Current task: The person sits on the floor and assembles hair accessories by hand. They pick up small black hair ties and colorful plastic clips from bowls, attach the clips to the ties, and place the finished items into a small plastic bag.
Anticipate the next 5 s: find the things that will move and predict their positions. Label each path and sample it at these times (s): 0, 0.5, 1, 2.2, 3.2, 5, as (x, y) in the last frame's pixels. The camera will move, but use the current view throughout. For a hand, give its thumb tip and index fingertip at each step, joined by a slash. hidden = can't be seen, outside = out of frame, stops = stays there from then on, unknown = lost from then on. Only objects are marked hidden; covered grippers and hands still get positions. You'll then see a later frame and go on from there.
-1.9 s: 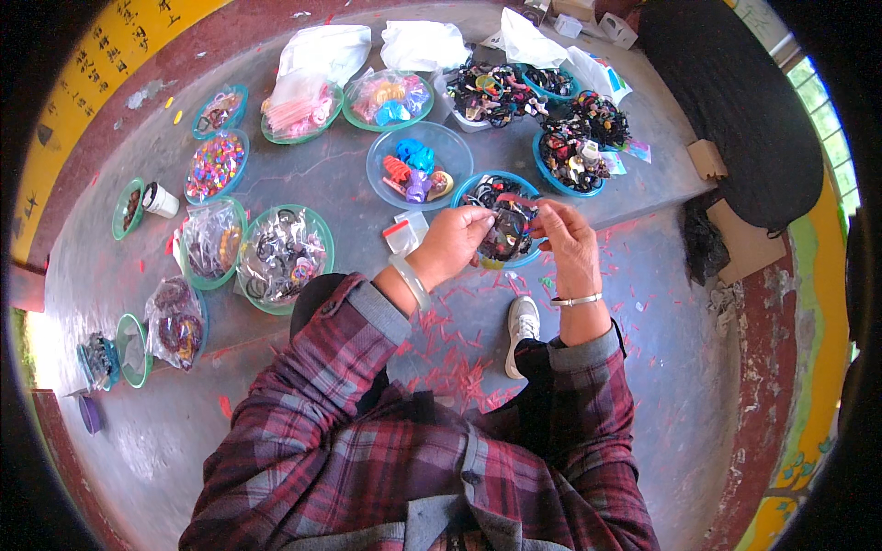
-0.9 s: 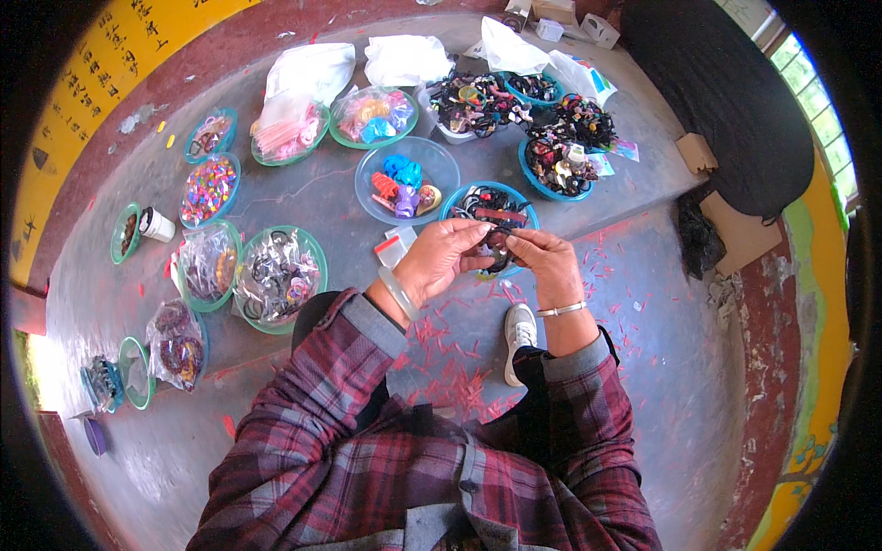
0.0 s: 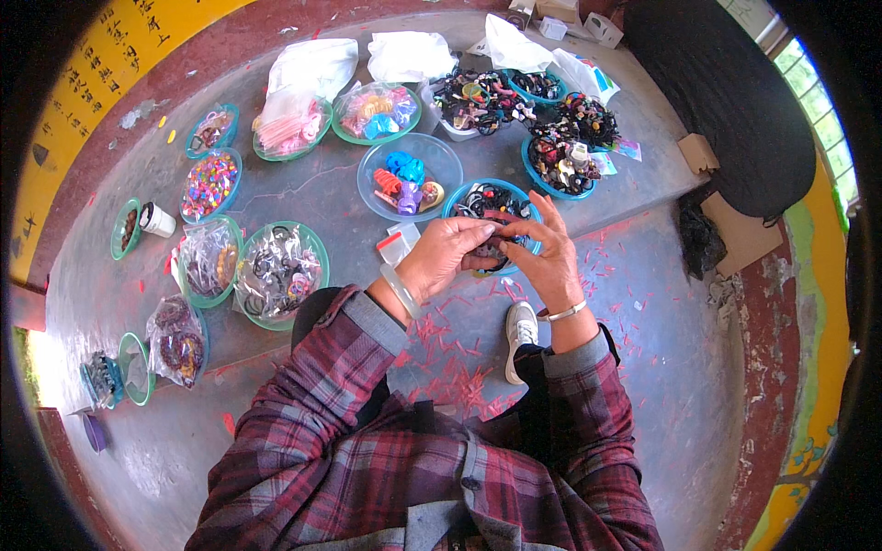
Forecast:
small clear bag with a black hair tie: (491, 251) (491, 256) (490, 251) (491, 245) (491, 248) (475, 233)
left hand: (488, 226)/(504, 231) (491, 232)/(505, 237) (483, 222)/(498, 226) (473, 214)/(489, 217) (488, 232)/(499, 230) (470, 220)/(481, 225)
right hand: (507, 247)/(507, 229) (504, 255)/(503, 245) (502, 243)/(512, 231) (516, 226)/(513, 231) (507, 236)/(506, 226) (543, 292)/(399, 322)

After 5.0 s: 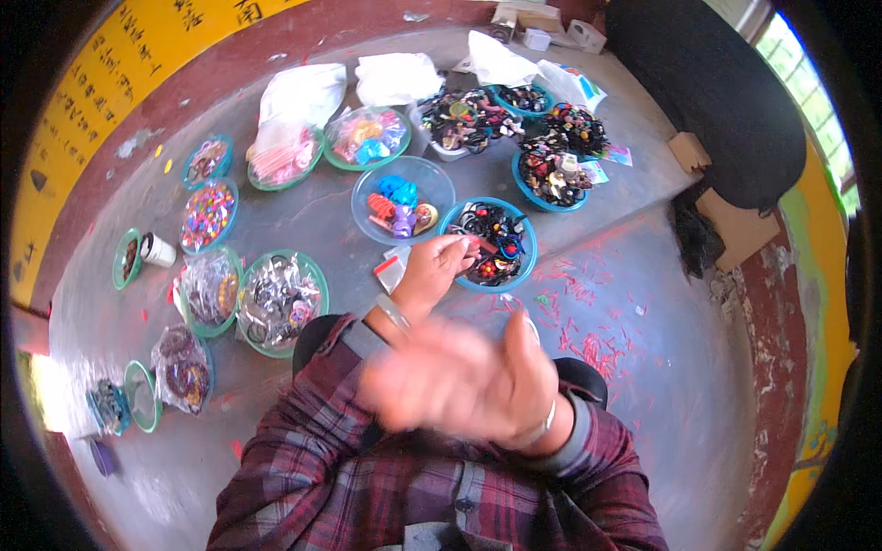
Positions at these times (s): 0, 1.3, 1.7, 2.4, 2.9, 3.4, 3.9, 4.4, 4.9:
small clear bag with a black hair tie: (469, 253) (478, 259) (482, 261) (484, 271) stops
left hand: (463, 242)/(475, 245) (472, 246)/(482, 246) (476, 250)/(486, 247) (483, 273)/(493, 261) (481, 275)/(491, 264) (486, 267)/(493, 258) (483, 258)/(486, 254) (481, 255)/(486, 250) (487, 273)/(494, 262)
right hand: (529, 312)/(391, 349) (493, 252)/(488, 241) (496, 254)/(493, 245) (493, 265)/(498, 269) (492, 269)/(497, 269) (498, 257)/(500, 259) (502, 258)/(500, 249) (502, 257)/(499, 249) (497, 263)/(500, 264)

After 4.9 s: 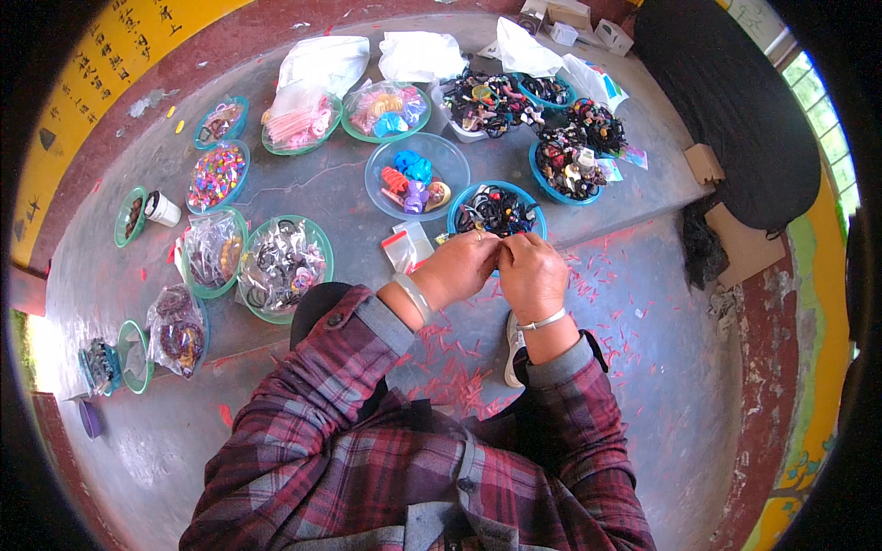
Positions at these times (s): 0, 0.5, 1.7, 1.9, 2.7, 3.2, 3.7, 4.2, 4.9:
small clear bag with a black hair tie: (498, 255) (500, 250) (475, 239) (476, 239) (481, 244) (483, 244) (496, 255) (499, 252) (500, 263)
left hand: (497, 255)/(505, 245) (495, 241)/(502, 238) (470, 213)/(485, 219) (472, 214)/(486, 221) (480, 219)/(493, 226) (479, 219)/(493, 226) (481, 217)/(499, 223) (489, 226)/(501, 223) (487, 226)/(500, 228)
right hand: (508, 246)/(511, 247) (516, 237)/(514, 235) (620, 269)/(623, 268) (625, 287)/(627, 286) (657, 298)/(652, 307) (670, 264)/(648, 253) (519, 244)/(519, 231) (517, 234)/(515, 226) (522, 247)/(513, 235)

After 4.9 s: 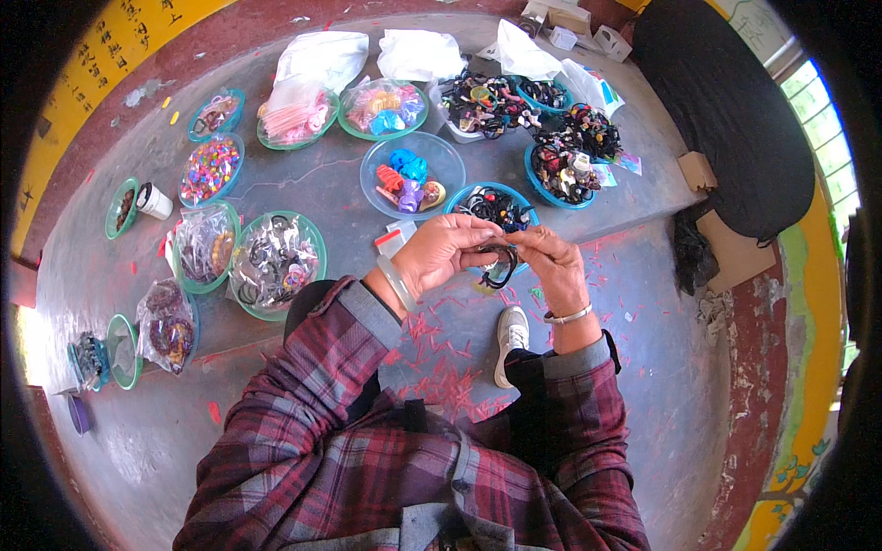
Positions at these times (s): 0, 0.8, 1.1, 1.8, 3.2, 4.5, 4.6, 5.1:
small clear bag with a black hair tie: (498, 264) (499, 263) (497, 246) (501, 256) (489, 239) (498, 232) (499, 233) (495, 259)
left hand: (486, 228)/(498, 230) (489, 232)/(499, 234) (485, 222)/(497, 225) (491, 226)/(504, 236) (469, 199)/(481, 210) (458, 202)/(473, 228) (461, 211)/(471, 235) (456, 256)/(466, 260)
right hand: (520, 249)/(511, 238) (522, 250)/(510, 241) (530, 241)/(526, 222) (519, 241)/(519, 241) (510, 253)/(506, 251) (527, 242)/(524, 244) (526, 244)/(526, 246) (522, 268)/(520, 270)

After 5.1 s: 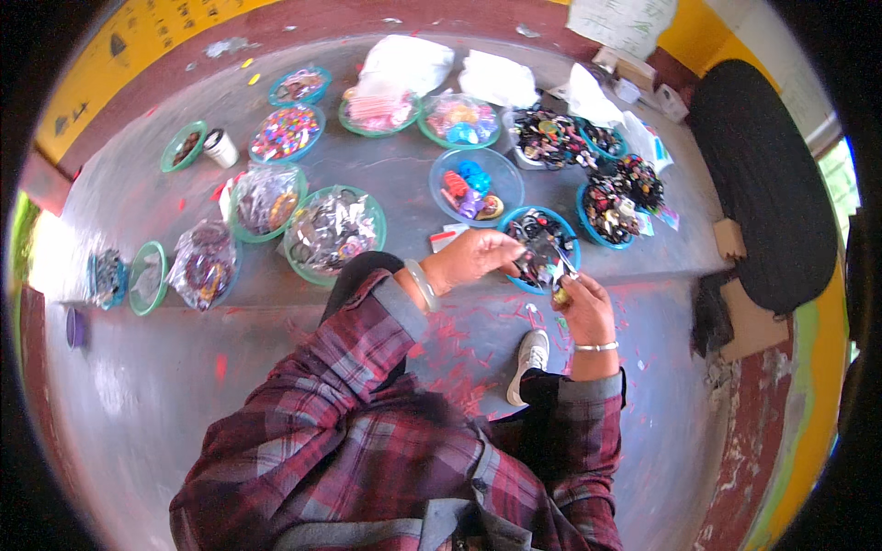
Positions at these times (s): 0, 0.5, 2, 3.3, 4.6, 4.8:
small clear bag with a black hair tie: (549, 264) (455, 233) hidden hidden hidden hidden
stack of clear bags with red strips: (448, 240) (448, 240) (448, 240) (467, 234) (526, 235) (531, 242)
left hand: (519, 253)/(525, 260) (430, 230)/(440, 234) (348, 182)/(363, 186) (445, 184)/(453, 192) (529, 227)/(537, 220) (535, 235)/(543, 229)
right hand: (568, 279)/(566, 281) (555, 274)/(541, 272) (516, 281)/(512, 290) (489, 250)/(484, 257) (562, 246)/(555, 242) (558, 242)/(555, 240)

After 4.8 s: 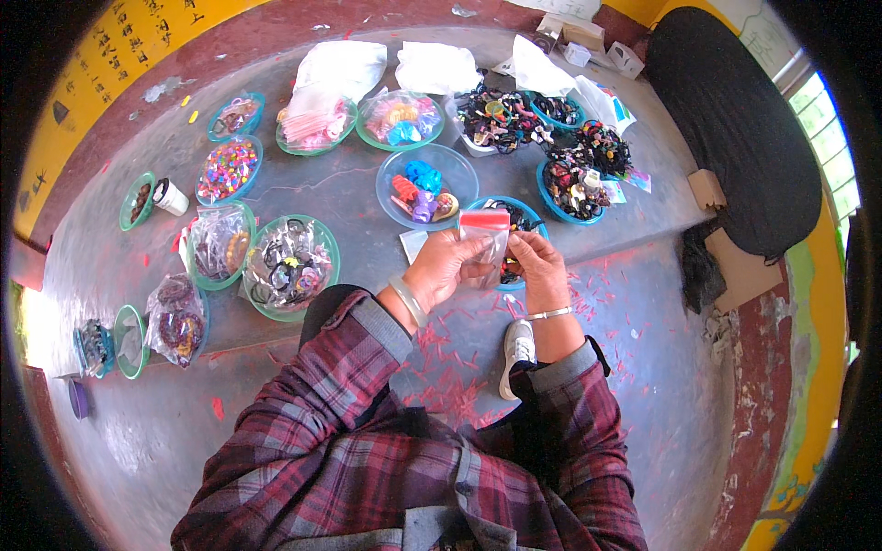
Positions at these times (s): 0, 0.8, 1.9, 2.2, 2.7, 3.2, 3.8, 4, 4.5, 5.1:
stack of clear bags with red strips: (482, 245) (480, 251) (483, 252) (485, 255) (485, 262) (436, 246) (423, 256) stops
small empty clear bag: hidden hidden hidden hidden hidden (518, 243) (502, 259) (487, 278) (487, 326) (484, 321)
left hand: (485, 238)/(494, 228) (487, 246)/(492, 237) (478, 229)/(494, 244) (483, 237)/(495, 254) (483, 243)/(493, 255) (428, 232)/(440, 235) (405, 228)/(409, 228) unknown
right hand: (513, 239)/(510, 236) (497, 252)/(502, 244) (494, 263)/(490, 254) (497, 262)/(492, 251) (508, 253)/(506, 247) (540, 235)/(542, 230) (525, 250)/(525, 245) (508, 269)/(507, 265) (506, 315)/(506, 312) (499, 309)/(499, 304)

